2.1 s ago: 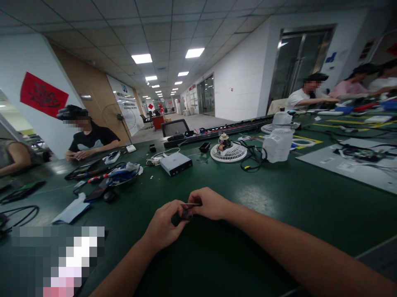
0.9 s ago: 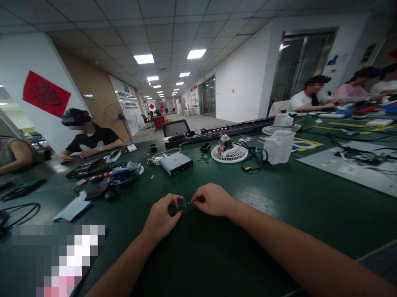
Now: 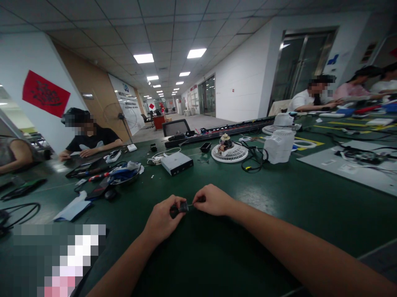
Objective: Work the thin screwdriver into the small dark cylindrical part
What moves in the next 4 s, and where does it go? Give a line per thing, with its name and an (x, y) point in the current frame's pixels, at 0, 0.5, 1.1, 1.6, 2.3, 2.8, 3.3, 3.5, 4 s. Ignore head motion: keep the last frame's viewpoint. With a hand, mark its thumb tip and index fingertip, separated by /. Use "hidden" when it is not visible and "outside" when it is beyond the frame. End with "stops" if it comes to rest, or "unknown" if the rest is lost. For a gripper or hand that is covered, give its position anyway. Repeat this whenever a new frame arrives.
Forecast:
small dark cylindrical part: (181, 209) (173, 200) (180, 206) stops
thin screwdriver: (196, 203) (202, 187) (192, 192) (192, 194) (194, 199) (196, 192) (196, 201) stops
left hand: (182, 212)/(181, 211) (177, 203)/(176, 200) (182, 209)/(181, 203) (183, 211)/(179, 207) (185, 214)/(180, 213) (180, 210)/(174, 210) stops
right hand: (196, 205)/(193, 206) (198, 196)/(202, 193) (189, 197)/(187, 198) (190, 202)/(185, 200) (188, 206)/(187, 205) (193, 194)/(192, 195) (196, 204)/(196, 205) stops

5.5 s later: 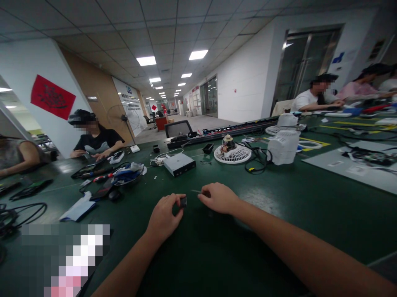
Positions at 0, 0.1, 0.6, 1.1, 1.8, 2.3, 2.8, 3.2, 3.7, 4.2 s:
small dark cylindrical part: (182, 202) (180, 202) (181, 205) (184, 210) (187, 212) (181, 204) (182, 207) stops
thin screwdriver: (202, 192) (202, 193) (202, 190) (197, 193) (197, 202) (198, 194) (199, 202) stops
left hand: (179, 210)/(180, 209) (179, 208)/(178, 206) (182, 209)/(179, 208) (188, 214)/(182, 215) (189, 217)/(183, 219) (182, 208)/(177, 210) (182, 211)/(179, 212) stops
right hand: (198, 198)/(203, 201) (199, 206)/(206, 204) (196, 203)/(196, 202) (193, 206)/(190, 204) (191, 213)/(191, 209) (198, 197)/(196, 195) (200, 204)/(197, 204) stops

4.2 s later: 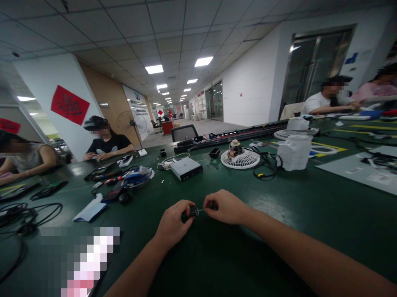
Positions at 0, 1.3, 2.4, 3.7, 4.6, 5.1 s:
thin screwdriver: (207, 208) (210, 196) (206, 199) (204, 205) (204, 205) (201, 196)
left hand: (190, 217)/(188, 218) (188, 214)/(186, 213) (193, 219)/(191, 218) (196, 219)/(190, 222) (193, 218)/(186, 226) (193, 213)/(187, 221)
right hand: (208, 209)/(206, 210) (206, 210)/(210, 206) (201, 211)/(198, 207) (199, 213)/(201, 213) (197, 211)/(204, 217) (201, 202)/(198, 199)

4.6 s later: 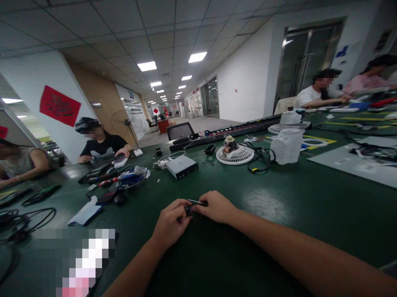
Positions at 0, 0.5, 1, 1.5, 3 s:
thin screwdriver: (199, 203) (197, 194) (200, 200) (203, 202) (199, 200)
right hand: (193, 209)/(200, 214) (196, 200)/(194, 197) (204, 204)/(198, 204) (204, 205)/(202, 204) (194, 209)/(194, 206)

